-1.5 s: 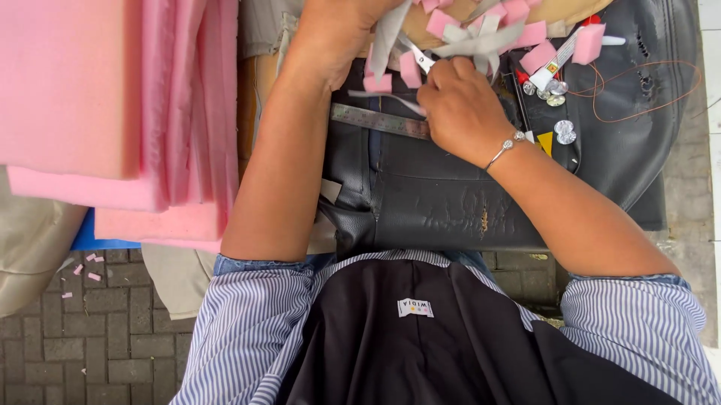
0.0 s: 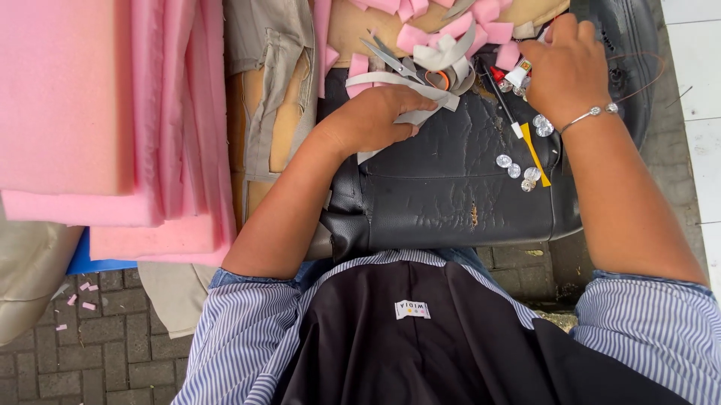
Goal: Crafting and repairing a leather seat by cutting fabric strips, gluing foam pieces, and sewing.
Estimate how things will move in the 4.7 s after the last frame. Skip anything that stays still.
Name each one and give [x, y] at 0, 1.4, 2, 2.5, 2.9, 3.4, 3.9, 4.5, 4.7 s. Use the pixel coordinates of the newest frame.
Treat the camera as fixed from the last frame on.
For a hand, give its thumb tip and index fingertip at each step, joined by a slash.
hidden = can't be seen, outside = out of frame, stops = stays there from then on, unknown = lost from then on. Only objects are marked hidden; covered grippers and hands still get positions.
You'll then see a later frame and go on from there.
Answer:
white Castol glue tube: [522, 73] [562, 12] [492, 23] [427, 34] [435, 32] [431, 50] [431, 36] stops
grey fabric strips: [417, 96] [416, 116] [411, 120] [402, 121] stops
left hand: [411, 131]/[436, 104] [418, 95]/[432, 70] [410, 89]/[418, 63] [395, 56]/[399, 45] [387, 43]/[391, 53] [381, 30]/[384, 78] stops
right hand: [539, 72]/[527, 56] [532, 20]/[542, 16] outside [444, 26]/[448, 16] [446, 31]/[437, 24] [429, 54]/[422, 42] [434, 49]/[435, 19] [439, 43]/[446, 15] [437, 45]/[447, 17]

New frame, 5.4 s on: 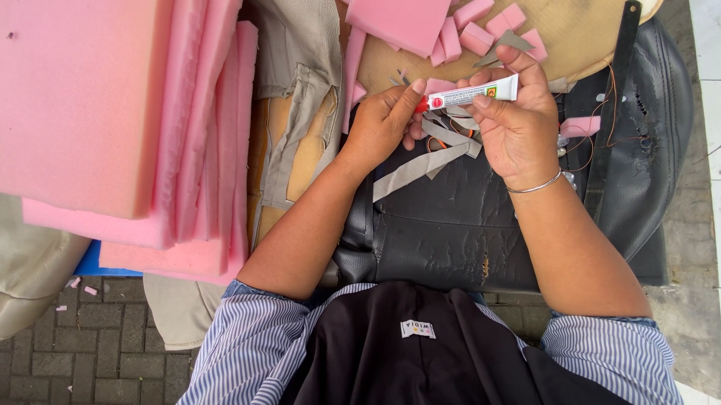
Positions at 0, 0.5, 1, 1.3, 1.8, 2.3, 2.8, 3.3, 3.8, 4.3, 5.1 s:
white Castol glue tube: [472, 94] [479, 89] [483, 97] [490, 88] [496, 88] [520, 74] [514, 77] [505, 89] [498, 100] [490, 110] [473, 109]
red screw cap: [421, 105] [427, 106] [424, 116] [430, 102] [431, 95] [436, 94] [428, 98] [435, 106] [433, 105] [428, 98] [420, 91]
left hand: [423, 83]/[417, 125] [429, 88]/[423, 126] [430, 87]/[414, 131] [436, 102]/[439, 88] [426, 93]/[434, 95] [432, 102]/[437, 79] [428, 106]/[437, 81] [442, 124]/[439, 99] [438, 121]/[439, 96] [435, 112]/[436, 87] [426, 103]/[429, 75]
right hand: [477, 100]/[500, 53] [474, 96]/[472, 84] [479, 103]/[480, 87] [480, 95]/[485, 79] [487, 92]/[497, 77] [522, 73]/[516, 64] [521, 77]/[510, 66] [497, 93]/[502, 78] [481, 105]/[495, 89] [471, 111]/[482, 95] [462, 116]/[456, 85]

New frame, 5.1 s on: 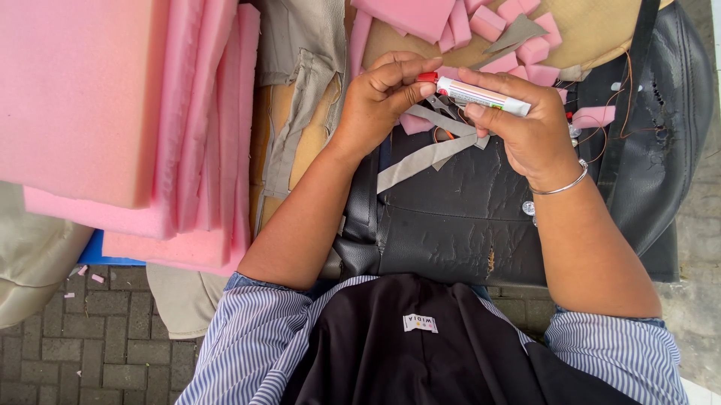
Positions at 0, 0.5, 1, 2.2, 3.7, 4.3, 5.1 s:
white Castol glue tube: [482, 97] [455, 101] [455, 92] [456, 101] [453, 102] [464, 103] [463, 97]
left hand: [433, 90]/[437, 61] [423, 75]/[428, 52] [418, 72]/[424, 56] [430, 87]/[431, 69] [433, 85]/[433, 70] [424, 73]/[434, 52] [423, 71]/[434, 54]
right hand: [470, 105]/[464, 71] [466, 109]/[457, 87] [464, 100]/[462, 73] [453, 102]/[450, 84] [450, 101]/[445, 85] [469, 104]/[458, 78] [454, 100]/[463, 77]

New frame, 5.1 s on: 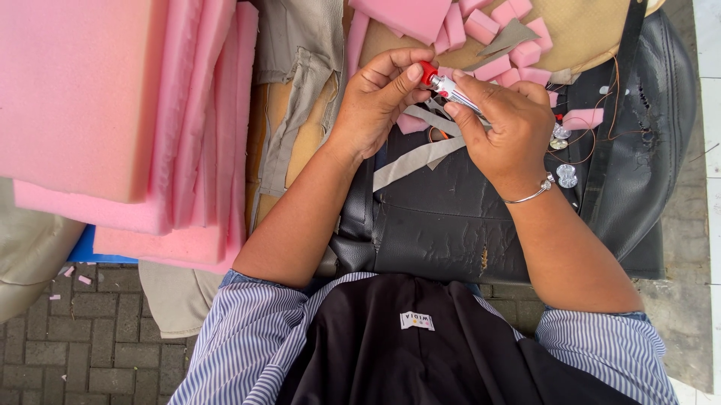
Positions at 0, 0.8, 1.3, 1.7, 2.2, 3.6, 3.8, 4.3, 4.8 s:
white Castol glue tube: [457, 96] [443, 87] [432, 86] [425, 88] [432, 98] [372, 64] [374, 73] [403, 78] [427, 85]
red screw cap: [427, 72] [419, 149] stops
long needle with brown thread: hidden hidden [531, 118] [530, 103] [469, 105] [442, 33] [445, 33] [448, 67] [507, 57]
left hand: [420, 70]/[429, 54] [434, 82]/[445, 74] [428, 72]/[445, 74] [423, 72]/[441, 73] [464, 116]/[465, 80] [404, 59]/[402, 50] [405, 61]/[402, 53] [436, 90]/[437, 71] [437, 89]/[450, 77]
right hand: [449, 99]/[458, 76] [484, 97]/[482, 78] [533, 114]/[536, 107] [540, 100]/[542, 99] [473, 121]/[477, 97] [509, 54]/[496, 42] [487, 54]/[483, 51] [471, 52]/[460, 47] [512, 49]/[518, 49]

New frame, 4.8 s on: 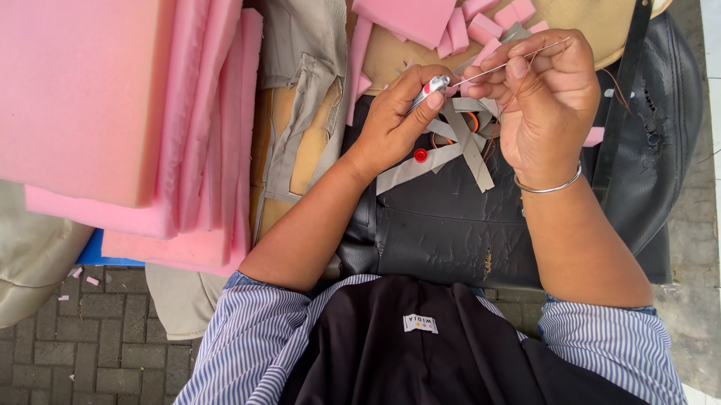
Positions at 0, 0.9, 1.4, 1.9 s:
long needle with brown thread: [509, 63] [492, 92] [491, 89] [562, 59]
left hand: [439, 95]/[452, 83] [445, 107]/[458, 88] [444, 108]/[458, 88] [446, 110]/[457, 98]
right hand: [515, 56]/[521, 55] [503, 82]/[513, 82] [490, 80]/[498, 83] [543, 57]/[556, 61]

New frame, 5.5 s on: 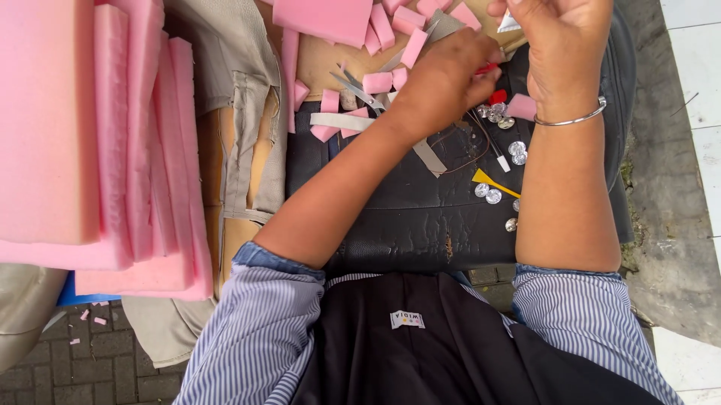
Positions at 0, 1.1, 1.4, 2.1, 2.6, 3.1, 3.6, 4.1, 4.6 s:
white Castol glue tube: hidden [393, 65] [385, 64] [362, 69] [364, 76] [360, 78] [362, 83] stops
red nozzle with tethered tip: [487, 70] [356, 55] [357, 61] [329, 51] [328, 50] [320, 58] [319, 54] [325, 60] [329, 58]
left hand: [489, 77]/[492, 61] [345, 61]/[348, 43] [350, 63]/[350, 46] [335, 59]/[311, 15] [335, 62]/[315, 20] [334, 60]/[323, 26] [333, 61]/[312, 24] [304, 55]/[321, 21] [329, 69]/[307, 8]

